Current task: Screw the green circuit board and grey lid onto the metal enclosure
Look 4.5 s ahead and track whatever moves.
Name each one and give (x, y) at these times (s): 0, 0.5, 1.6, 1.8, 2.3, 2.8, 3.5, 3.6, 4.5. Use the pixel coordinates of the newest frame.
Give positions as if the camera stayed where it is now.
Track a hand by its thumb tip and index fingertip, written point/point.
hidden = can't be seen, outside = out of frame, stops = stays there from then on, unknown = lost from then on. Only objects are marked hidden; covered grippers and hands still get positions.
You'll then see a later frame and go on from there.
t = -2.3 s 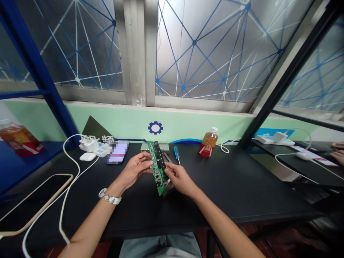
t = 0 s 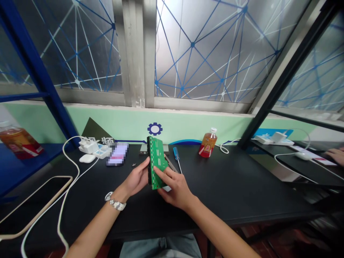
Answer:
green circuit board: (156, 162) (154, 164) (159, 166) (162, 164) (164, 160) (160, 161) (157, 170) (157, 169) (162, 153)
left hand: (151, 158)/(163, 155) (147, 154)/(157, 153) (150, 157)/(154, 160) (152, 159)/(154, 164) (152, 166)/(153, 162) (155, 164)/(154, 170) (154, 162)/(155, 158) (156, 161)/(156, 159) (158, 156)/(160, 166)
right hand: (161, 187)/(154, 168) (167, 174)/(169, 158) (160, 185)/(167, 155) (169, 169)/(170, 153) (184, 157)/(171, 160) (167, 170)/(167, 171) (166, 170)/(166, 169) (164, 170)/(167, 169) (165, 155)/(163, 157)

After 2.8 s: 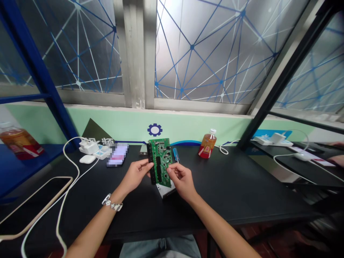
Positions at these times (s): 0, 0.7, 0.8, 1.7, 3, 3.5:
green circuit board: (160, 162) (157, 170) (157, 169) (162, 154) (164, 163) (159, 161)
left hand: (155, 165)/(154, 171) (153, 162)/(155, 159) (156, 161)/(156, 160) (158, 156)/(160, 166) (164, 163)/(160, 165) (158, 159)/(158, 161)
right hand: (167, 170)/(167, 172) (165, 170)/(166, 170) (163, 170)/(167, 170) (165, 155)/(163, 157) (163, 160)/(165, 157) (163, 166)/(166, 157)

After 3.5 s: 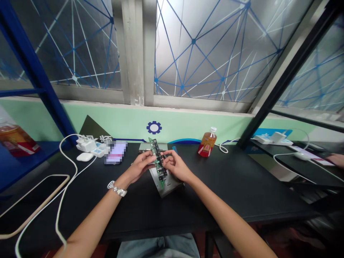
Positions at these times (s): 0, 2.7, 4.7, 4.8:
left hand: (157, 157)/(157, 159) (152, 150)/(155, 152) stops
right hand: (163, 165)/(165, 156) (156, 187)/(157, 187) (154, 182)/(158, 170) (156, 177)/(160, 169)

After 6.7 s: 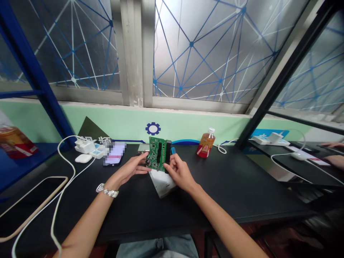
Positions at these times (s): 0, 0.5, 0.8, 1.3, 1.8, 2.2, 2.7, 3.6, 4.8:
green circuit board: (159, 155) (159, 153) (160, 156) (158, 170) (157, 164) (164, 163) (158, 155) (160, 162) (161, 162)
left hand: (147, 153)/(151, 156) (147, 153)/(151, 156) (148, 154)/(150, 152) (147, 156)/(143, 141) (147, 155)/(146, 141) (154, 159)/(149, 152) (159, 162)/(161, 154) (151, 159)/(156, 151) (156, 163)/(150, 167)
right hand: (165, 165)/(169, 165) (166, 165)/(168, 163) (166, 164)/(170, 162) (163, 170)/(162, 165) (166, 165)/(167, 158) (170, 158)/(174, 152) (159, 169)/(159, 156) (167, 163)/(167, 166) (168, 161)/(167, 168)

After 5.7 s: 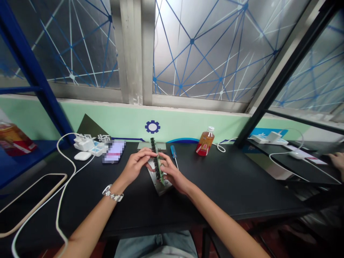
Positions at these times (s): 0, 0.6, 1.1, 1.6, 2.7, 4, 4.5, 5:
green circuit board: (157, 162) (160, 160) (156, 164) (156, 160) (158, 164) (161, 167) (160, 165) (158, 170)
left hand: (151, 157)/(156, 155) (150, 158)/(153, 150) (153, 158)/(155, 153) (146, 155)/(151, 151) (151, 156)/(153, 151) (151, 158)/(154, 154) (149, 153)/(151, 151) (151, 159)/(148, 150)
right hand: (160, 167)/(158, 153) (165, 169)/(165, 148) (157, 179)/(161, 150) (164, 167)/(164, 149) (158, 178)/(158, 151) (160, 166)/(157, 163) (162, 164)/(160, 163) (167, 165)/(166, 160)

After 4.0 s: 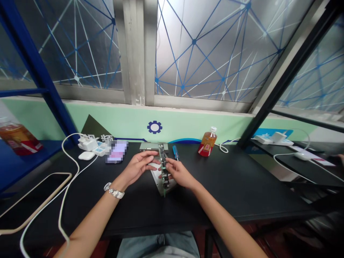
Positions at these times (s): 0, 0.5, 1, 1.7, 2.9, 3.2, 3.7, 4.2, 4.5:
green circuit board: (163, 168) (162, 165) (160, 170) (162, 176) (163, 175) (164, 175) (158, 176) (157, 175) (155, 176)
left hand: (154, 158)/(157, 154) (151, 153)/(154, 151) (154, 159)/(150, 150) (151, 163)/(151, 159) (149, 159)/(152, 160) (149, 159)/(152, 159) (145, 158)/(148, 157) (133, 157)/(134, 156) (135, 161)/(134, 160)
right hand: (163, 166)/(159, 163) (164, 165)/(163, 164) (169, 165)/(168, 160) (170, 169)/(172, 167) (172, 170)/(171, 163) (174, 172)/(174, 164) (169, 176)/(170, 167) (168, 177)/(167, 168) (167, 172)/(168, 167)

